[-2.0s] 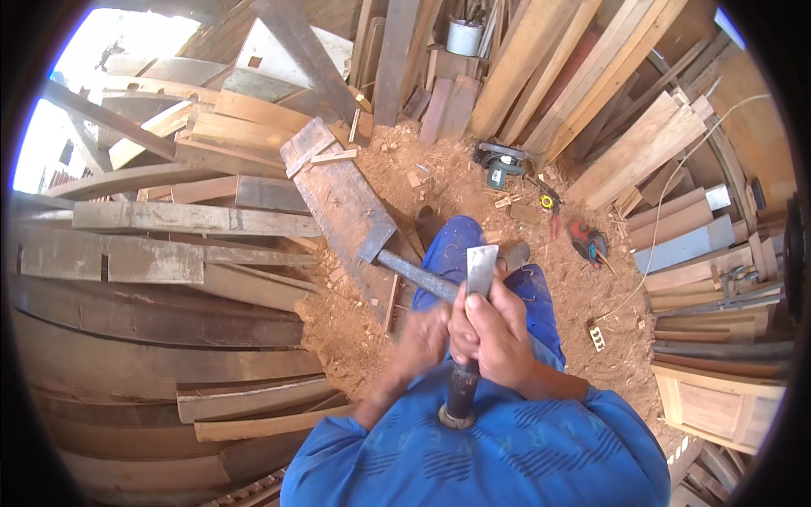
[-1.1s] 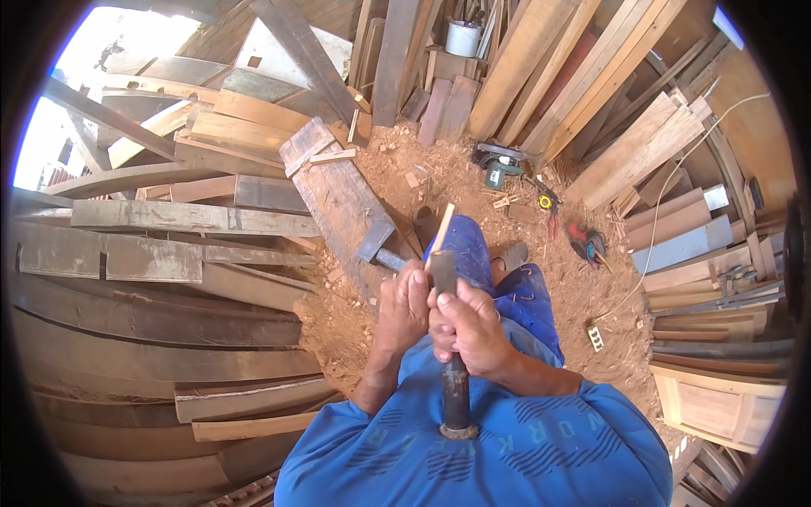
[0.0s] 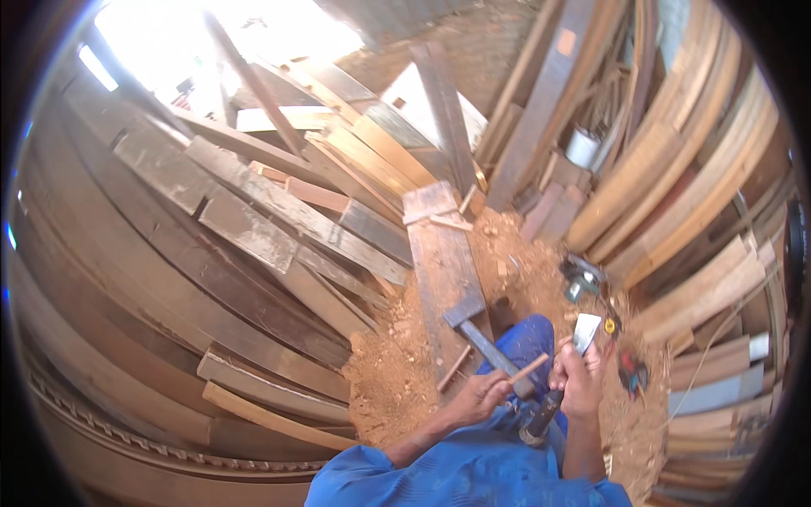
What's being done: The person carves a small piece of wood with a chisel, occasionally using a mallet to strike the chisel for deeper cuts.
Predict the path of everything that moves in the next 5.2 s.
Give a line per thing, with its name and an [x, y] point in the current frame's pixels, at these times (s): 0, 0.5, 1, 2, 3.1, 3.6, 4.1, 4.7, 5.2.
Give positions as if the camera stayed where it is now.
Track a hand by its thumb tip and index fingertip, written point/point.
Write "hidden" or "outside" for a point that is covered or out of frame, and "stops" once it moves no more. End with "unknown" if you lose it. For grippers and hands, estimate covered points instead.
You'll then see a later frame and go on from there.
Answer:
wide steel chisel with dark handle: [561, 379] [562, 378] [526, 398] [521, 411] [556, 382] [512, 415] [515, 415] [553, 401] [530, 409]
thin wooden peg: [521, 374] [531, 374] [517, 336] [529, 342] [529, 362] [527, 338] [524, 340] [493, 370] hidden
left hand: [506, 385]/[507, 391] [526, 380]/[525, 384] [506, 345]/[517, 356] [513, 349]/[516, 362] [518, 365]/[526, 380] [513, 351]/[517, 354] [511, 359]/[514, 361] [488, 380]/[495, 388] [513, 374]/[513, 385]
right hand: [569, 346]/[564, 348] [551, 353]/[551, 358] [543, 356]/[531, 350] [534, 372]/[524, 374] [566, 347]/[558, 347] [522, 375]/[509, 378] [525, 376]/[511, 380] [571, 367]/[559, 369] [539, 375]/[527, 379]

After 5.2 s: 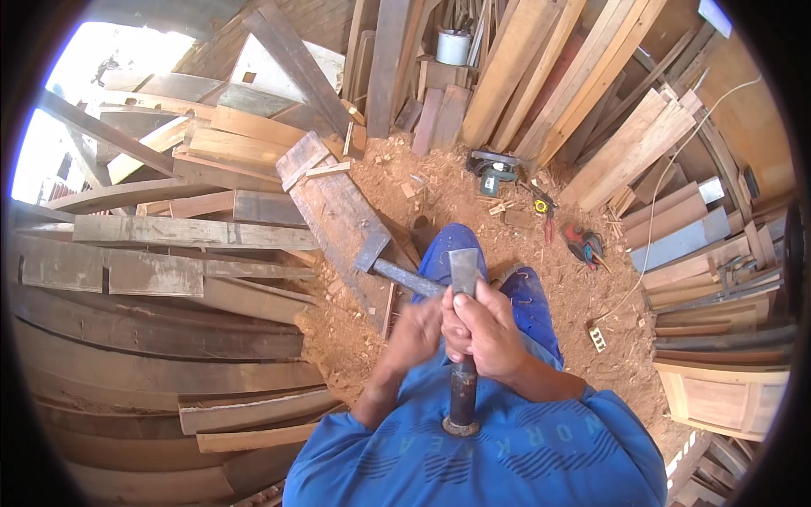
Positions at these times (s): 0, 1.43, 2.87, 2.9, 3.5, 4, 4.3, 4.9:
wide steel chisel with dark handle: [464, 340] [488, 292] [479, 335] [483, 329] [481, 291] [449, 349] [465, 342] [476, 337]
thin wooden peg: hidden [444, 294] [454, 307] [446, 308] [453, 271] [437, 254] [445, 278] [449, 305]
left hand: [438, 300]/[445, 311] [444, 299]/[452, 303] [432, 318]/[437, 335] [428, 321]/[434, 339] [440, 284]/[454, 298] [422, 270]/[438, 279] [439, 297]/[445, 310] [434, 308]/[439, 325]
right hand: [457, 298]/[446, 306] [463, 266]/[465, 262] [484, 287]/[470, 293] [489, 283]/[475, 287] [480, 248]/[469, 247] [440, 302]/[427, 307] [464, 297]/[451, 302] [478, 293]/[464, 300]

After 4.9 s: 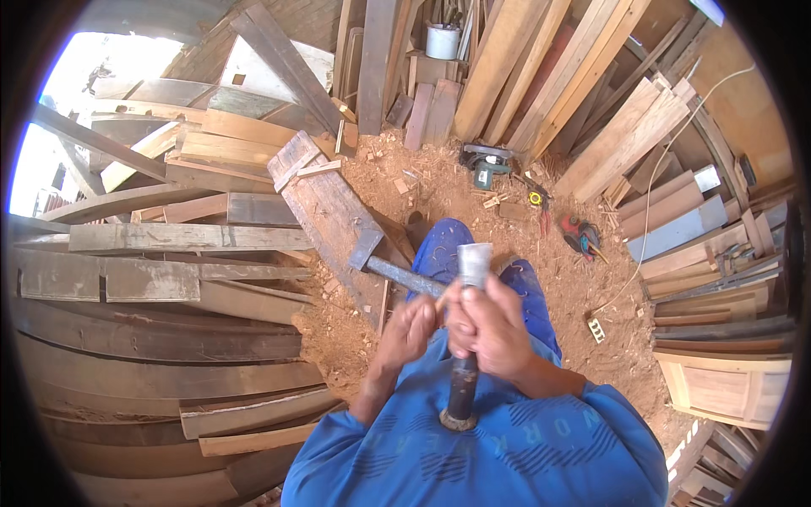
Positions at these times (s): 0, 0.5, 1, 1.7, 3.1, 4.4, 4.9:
wide steel chisel with dark handle: [468, 335] [448, 343] [495, 289] [480, 284] [441, 335] [435, 349] [471, 293]
thin wooden peg: [441, 302] [434, 254] [439, 278] [439, 254] [423, 230] [417, 244] [434, 288]
left hand: [427, 306]/[432, 322] [415, 279]/[426, 297] [433, 298]/[435, 302] [423, 272]/[440, 289] [405, 250]/[423, 264] [400, 269]/[415, 284] [410, 289]/[433, 312]
right hand: [468, 290]/[454, 298] [439, 292]/[427, 299] [473, 258]/[476, 258] [483, 235]/[469, 241] [434, 279]/[422, 283] [424, 302]/[413, 310] [455, 255]/[449, 257]

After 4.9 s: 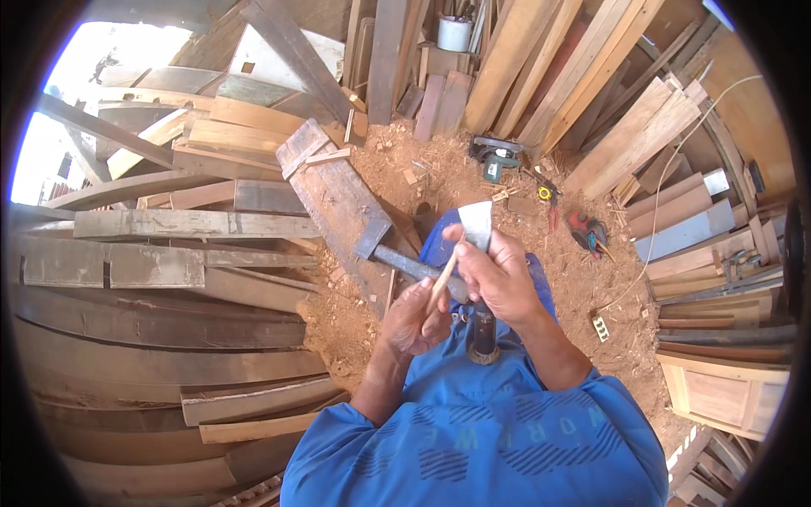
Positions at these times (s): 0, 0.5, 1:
wide steel chisel with dark handle: [480, 283] [466, 300] [450, 334]
thin wooden peg: [442, 278] [437, 225] [435, 225]
left hand: [418, 278]/[441, 302] [422, 242]/[438, 259] [418, 252]/[428, 269]
right hand: [465, 244]/[459, 246] [467, 243]/[455, 245] [439, 283]/[429, 294]

